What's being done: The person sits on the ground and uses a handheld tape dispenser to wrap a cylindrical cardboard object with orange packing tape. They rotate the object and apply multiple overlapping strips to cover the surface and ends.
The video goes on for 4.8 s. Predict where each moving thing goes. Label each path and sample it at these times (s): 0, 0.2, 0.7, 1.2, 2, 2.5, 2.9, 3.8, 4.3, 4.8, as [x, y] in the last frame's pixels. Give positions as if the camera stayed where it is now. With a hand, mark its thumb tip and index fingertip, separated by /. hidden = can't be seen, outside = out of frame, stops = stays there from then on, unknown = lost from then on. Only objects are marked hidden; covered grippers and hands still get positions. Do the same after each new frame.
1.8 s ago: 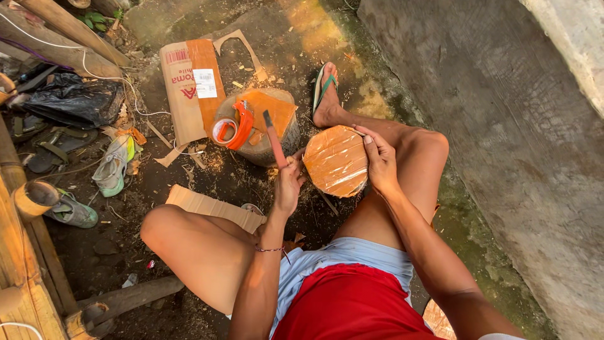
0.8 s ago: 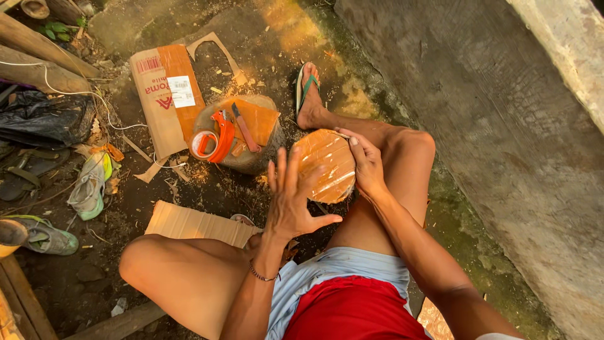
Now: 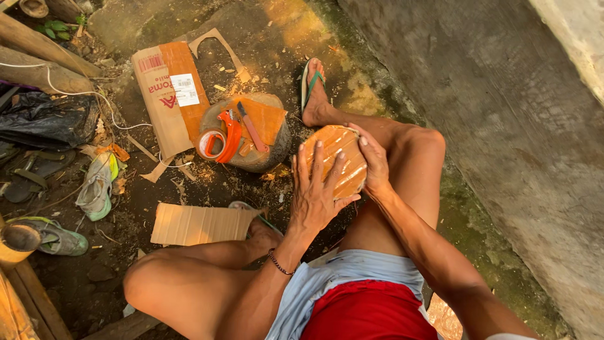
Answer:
tape-wrapped cardboard cylinder: [335, 161] [345, 169] [349, 167] [341, 169] [332, 160] [345, 167] [350, 176] [334, 166] [341, 147] [346, 138]
orange tape dispenser: [221, 141] [221, 141] [237, 140] [213, 142] [326, 247] [352, 177] [353, 181] [316, 238] [317, 212] [309, 233]
left hand: [358, 199]/[342, 152] [367, 206]/[352, 159] [243, 155]/[222, 146] [220, 160]/[207, 150] [308, 250]/[293, 232] [328, 172]/[322, 177] [326, 177]/[324, 185] [300, 248]/[298, 253] [311, 210]/[309, 208] [310, 221]/[300, 222]
right hand: [363, 138]/[350, 126] [372, 147]/[362, 136] [379, 148]/[370, 137] [368, 147]/[367, 135] [372, 150]/[367, 150] [351, 127]/[352, 124] [355, 199]/[360, 126] [339, 202]/[357, 130] [333, 197]/[356, 122] [327, 174]/[334, 126]

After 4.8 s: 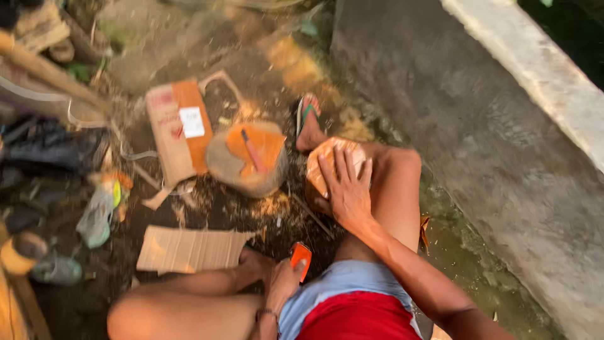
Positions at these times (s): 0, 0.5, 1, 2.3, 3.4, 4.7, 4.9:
tape-wrapped cardboard cylinder: [333, 168] [341, 196] [334, 182] [335, 186] [335, 186] [323, 166] [329, 167]
orange tape dispenser: [300, 259] [276, 189] [287, 128] [301, 255] [333, 217] [310, 188] [319, 191]
left hand: [303, 250]/[293, 253] [301, 193]/[277, 191] [303, 141]/[292, 139] [298, 275]/[299, 263] [331, 235]/[331, 227] [301, 202]/[311, 197] [312, 205]/[319, 202]
right hand: [317, 202]/[322, 157] [335, 200]/[329, 155] [353, 178]/[360, 150] [337, 204]/[323, 201] [339, 140]/[341, 148] [322, 204]/[329, 150] [325, 200]/[336, 152]

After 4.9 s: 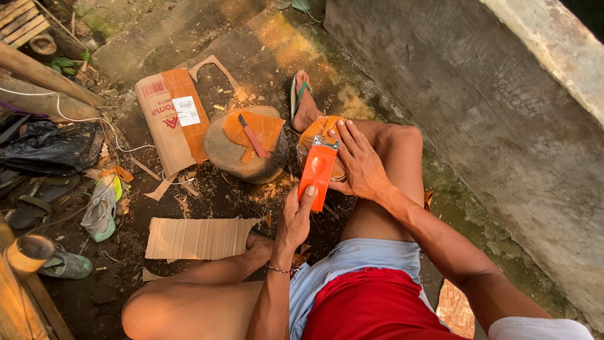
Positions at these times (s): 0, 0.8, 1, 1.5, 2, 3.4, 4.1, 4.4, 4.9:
tape-wrapped cardboard cylinder: [326, 146] [322, 146] [325, 141] [321, 139] [333, 150] [325, 159] [342, 175] stops
orange tape dispenser: [317, 172] [302, 220] [307, 202] [296, 209] [260, 189] [268, 169] [315, 261] [334, 261] [332, 219]
left hand: [310, 186]/[317, 183] [297, 230]/[297, 232] [304, 210]/[301, 213] [290, 206]/[300, 216] [275, 193]/[275, 188] [285, 177]/[280, 174] [309, 283]/[312, 270] [325, 281]/[327, 267] [323, 240]/[320, 236]
right hand: [324, 181]/[332, 131] [330, 184]/[326, 129] [314, 177]/[329, 121] [305, 173]/[319, 123] [331, 173]/[334, 143] [329, 127]/[318, 131] [346, 197]/[336, 195] [353, 221]/[347, 224] [378, 141]/[373, 145]

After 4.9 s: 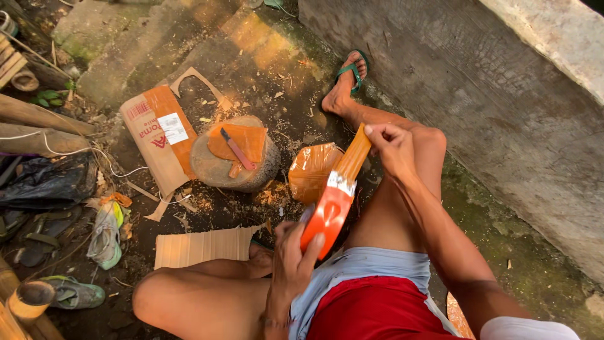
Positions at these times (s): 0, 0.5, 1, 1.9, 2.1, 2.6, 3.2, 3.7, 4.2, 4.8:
tape-wrapped cardboard cylinder: [314, 172] [320, 182] [324, 175] [303, 159] [307, 143] [330, 147] [319, 146] [303, 147] [318, 144] [307, 136]
orange tape dispenser: [327, 216] [313, 206] [315, 195] [289, 221] [294, 208] [277, 204] [255, 109] [242, 161] [296, 239] [328, 247]
left hand: [319, 238]/[318, 234] [307, 224]/[308, 221] [310, 211]/[310, 209] [285, 229]/[285, 230] [291, 214]/[289, 223] [279, 212]/[281, 216] [262, 122]/[262, 116] [250, 178]/[253, 167] [294, 260]/[306, 251] [322, 273]/[324, 253]
right hand: [368, 129]/[363, 133] [337, 153]/[341, 138] [335, 217]/[338, 145] [311, 210]/[316, 134] [293, 181]/[300, 127] [320, 168]/[331, 124] [343, 135]/[342, 116] [328, 131]/[325, 117] [342, 133]/[344, 114] [347, 201]/[330, 211]

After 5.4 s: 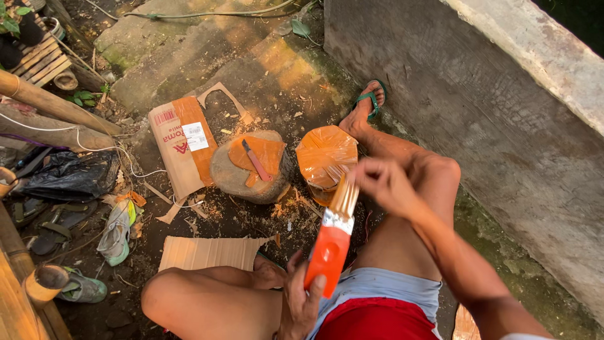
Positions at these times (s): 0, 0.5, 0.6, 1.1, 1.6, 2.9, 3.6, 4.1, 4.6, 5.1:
tape-wrapped cardboard cylinder: [327, 161] [330, 159] [330, 160] [328, 160] [326, 167] [317, 165] [319, 168] [323, 168] [300, 192] [258, 222]
orange tape dispenser: [327, 253] [317, 185] [318, 189] [318, 209] [315, 234] [306, 231] [285, 235] [282, 184] [240, 199] [185, 211]
left hand: [319, 273]/[328, 264] [312, 194]/[317, 193] [315, 197]/[319, 198] [314, 222]/[318, 226] [311, 238]/[313, 248] [305, 230]/[303, 247] [283, 242]/[284, 246] [325, 206]/[293, 190] [291, 223]/[258, 207] [254, 241]/[209, 217]
right hand: [352, 176]/[351, 182] [328, 120]/[326, 125] [330, 123]/[325, 126] [310, 117]/[325, 130] [355, 197]/[313, 164] [305, 201]/[303, 165] [328, 161]/[342, 136] [358, 146]/[335, 139] [331, 224]/[337, 148] [309, 258]/[316, 128]

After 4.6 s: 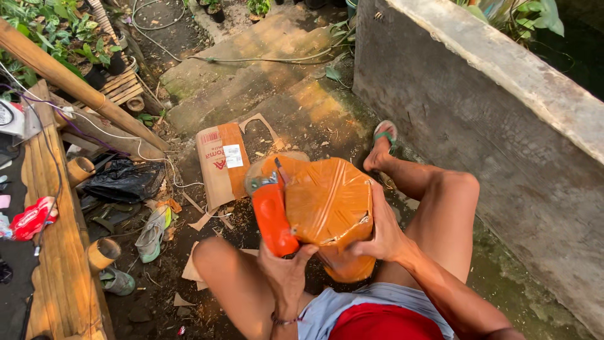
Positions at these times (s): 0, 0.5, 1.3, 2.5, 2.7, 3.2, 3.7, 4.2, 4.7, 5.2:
tape-wrapped cardboard cylinder: [329, 210] [300, 216] [268, 206] [268, 206] [268, 206] [268, 206] [251, 222] [270, 227] [298, 222] [283, 227]
orange tape dispenser: [272, 217] [230, 217] [214, 291] [285, 281] [289, 274] [289, 285] [308, 299] [219, 313] [271, 308] [281, 324]
left hand: [316, 243]/[286, 227] [285, 249]/[246, 226] [227, 308]/[218, 281] [240, 317]/[235, 317] [228, 318]/[222, 317] [236, 325]/[232, 323] outside outside outside outside
right hand: [354, 246]/[363, 179] [335, 265]/[348, 155] [354, 232]/[343, 222] [332, 147]/[328, 144] [307, 143]/[302, 137] [290, 114]/[262, 105] [218, 184]/[223, 180] [246, 176]/[243, 174] [262, 203]/[253, 210] [237, 224]/[250, 226]

